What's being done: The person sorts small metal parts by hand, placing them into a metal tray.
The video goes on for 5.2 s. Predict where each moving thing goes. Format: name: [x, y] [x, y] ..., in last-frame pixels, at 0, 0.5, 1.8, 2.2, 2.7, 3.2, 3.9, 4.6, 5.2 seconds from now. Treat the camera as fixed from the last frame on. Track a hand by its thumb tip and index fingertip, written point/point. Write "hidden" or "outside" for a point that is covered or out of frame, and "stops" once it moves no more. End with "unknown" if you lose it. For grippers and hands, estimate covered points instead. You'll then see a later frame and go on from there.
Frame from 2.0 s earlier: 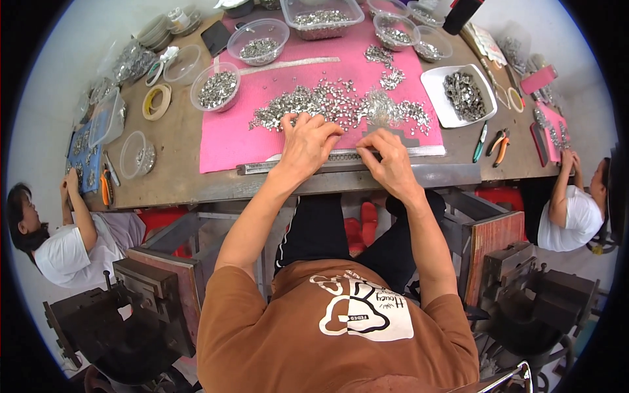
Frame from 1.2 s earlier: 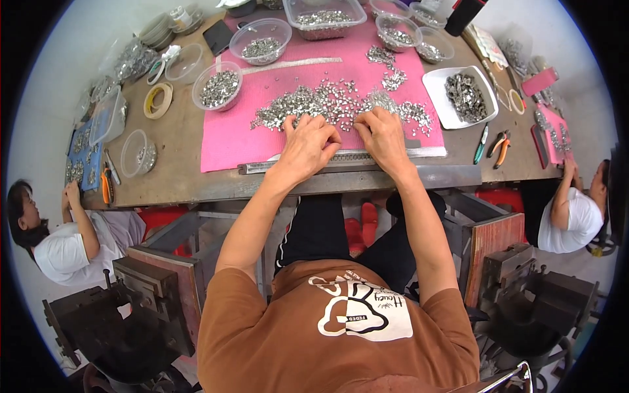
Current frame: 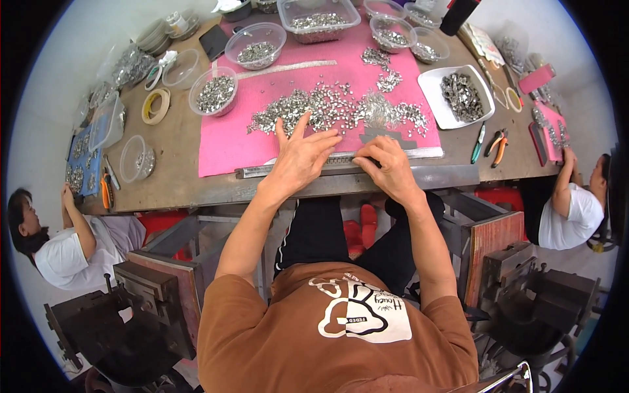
long narrow metal tray: [324, 164] [324, 164] [324, 164] [324, 164] [324, 164] [324, 164] [324, 164] [324, 164] [338, 164]
left hand: [329, 150]/[338, 137] [332, 136]/[331, 130] [357, 161]/[355, 155] [355, 162]/[356, 155] [354, 161]/[354, 156] [358, 161]/[357, 154] [334, 138]/[330, 136] [366, 160]/[363, 155] [324, 163]/[323, 154]
right hand: [359, 158]/[361, 153] [351, 133]/[353, 131] [370, 159]/[372, 155] [360, 144]/[362, 142] [353, 132]/[358, 131] [350, 132]/[355, 129] [365, 148]/[372, 146] [379, 154]/[380, 150] [371, 156]/[371, 149]

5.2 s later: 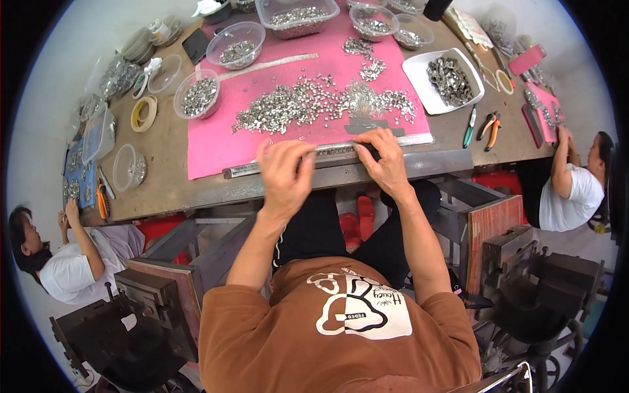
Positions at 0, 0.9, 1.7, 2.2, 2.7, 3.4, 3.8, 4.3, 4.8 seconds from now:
long narrow metal tray: [322, 157] [357, 151] [334, 157] stops
left hand: [311, 157]/[309, 148] [350, 166]/[351, 145] [328, 125]/[330, 118] [321, 71]/[321, 69] [324, 79]/[322, 77] [336, 74]/[334, 70] [331, 132]/[333, 129] [330, 137]/[331, 134] [346, 156]/[346, 151]
right hand: [358, 147]/[359, 140] [385, 145]/[390, 134] [373, 72]/[374, 72] [365, 68]/[369, 66] [381, 115]/[381, 113] [362, 157]/[365, 154] stops

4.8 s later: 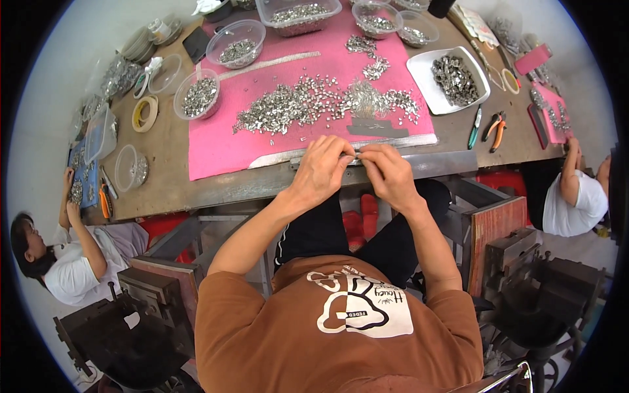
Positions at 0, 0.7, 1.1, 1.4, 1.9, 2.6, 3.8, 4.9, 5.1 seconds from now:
large pile of small silver parts: [287, 105] [287, 105] [289, 100] [290, 104] [301, 104] [304, 107] [294, 109] [309, 113] [309, 113]
left hand: [348, 156]/[348, 151] [354, 171]/[355, 159] [312, 120]/[309, 97] [309, 105]/[307, 83] [305, 95]/[306, 74] [307, 106]/[313, 86] [291, 105]/[292, 90] [302, 114]/[302, 107] [299, 109]/[299, 100]
right hand: [368, 159]/[366, 153] [371, 135]/[366, 128] [330, 114]/[323, 96] [333, 122]/[325, 104] [338, 90]/[328, 76] [333, 109]/[321, 92] [323, 109]/[311, 94] outside outside

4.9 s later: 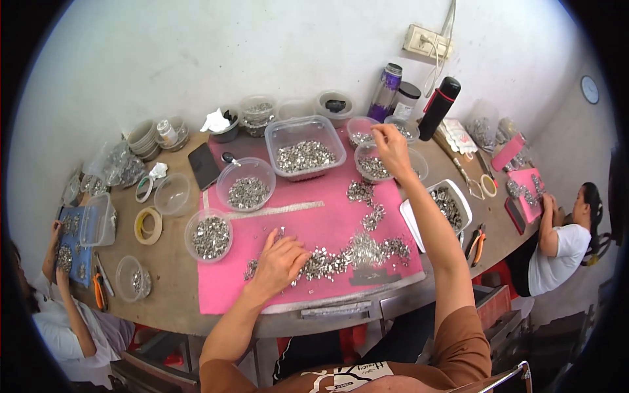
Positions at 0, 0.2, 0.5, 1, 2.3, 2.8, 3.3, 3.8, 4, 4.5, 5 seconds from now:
handful of small metal parts: hidden hidden hidden [395, 129] [319, 220] [312, 222] [322, 220] stops
left hand: [306, 258]/[305, 250] [304, 256]/[305, 248] [294, 255]/[296, 248] [294, 258]/[296, 255] [320, 258]/[321, 244] [300, 236]/[299, 232] [304, 228]/[301, 225] [305, 229]/[301, 226] [304, 227]/[301, 225] [322, 261]/[320, 260] [332, 280]/[331, 277]
right hand: [373, 132]/[372, 130] [381, 114]/[381, 116] [415, 107]/[414, 111] [388, 123]/[390, 123] [308, 212]/[317, 212] [309, 206]/[319, 204] [313, 195]/[316, 193] [349, 210]/[348, 206] [348, 213]/[347, 210] [340, 203]/[343, 200] [341, 215]/[341, 213]

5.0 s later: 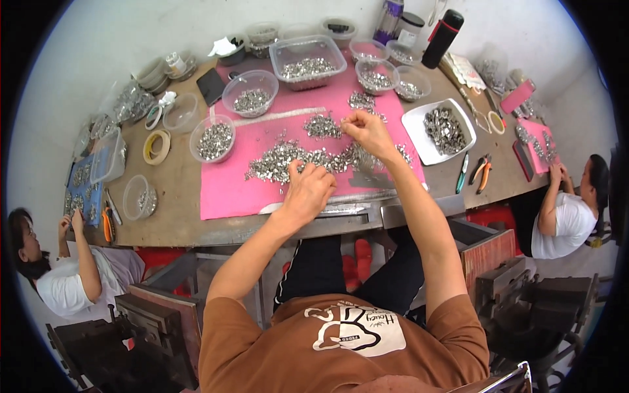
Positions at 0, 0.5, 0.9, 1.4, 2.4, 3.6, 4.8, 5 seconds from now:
left hand: [333, 188]/[332, 186] [332, 186]/[331, 182] [332, 158]/[330, 154] [328, 157]/[327, 153] [339, 202]/[338, 200] [360, 178]/[362, 173] [347, 180]/[353, 177] [338, 186]/[342, 184]
right hand: [343, 124]/[344, 124] [346, 124]/[344, 120] [348, 126]/[347, 124] [357, 153]/[357, 149] [359, 209]/[357, 204] [384, 187]/[382, 180] [380, 186]/[380, 183] [361, 204]/[359, 201]

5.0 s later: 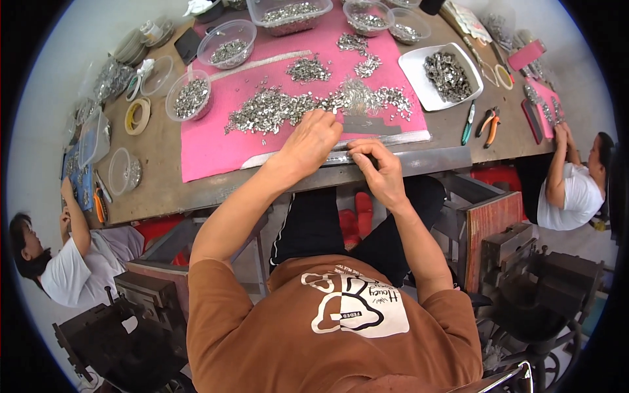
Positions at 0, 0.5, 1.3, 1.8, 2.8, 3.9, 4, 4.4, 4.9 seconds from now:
long narrow metal tray: [332, 158] [332, 158] [343, 158] [331, 161] [335, 158] [308, 160] [308, 160] [308, 160] [314, 158]
left hand: [328, 135]/[334, 134] [336, 151]/[343, 140] [340, 157]/[351, 134] [342, 171]/[364, 151] [333, 167]/[332, 142] [272, 142]/[269, 139] [272, 143]/[270, 140] [275, 144]/[274, 142] [300, 162]/[297, 158]
right hand: [355, 155]/[353, 151] [354, 154]/[354, 151] [367, 153]/[364, 146] [381, 126]/[377, 120] [348, 156]/[351, 152] [298, 135]/[296, 132] [297, 137]/[298, 133] [316, 159]/[316, 154] [318, 152]/[316, 149]

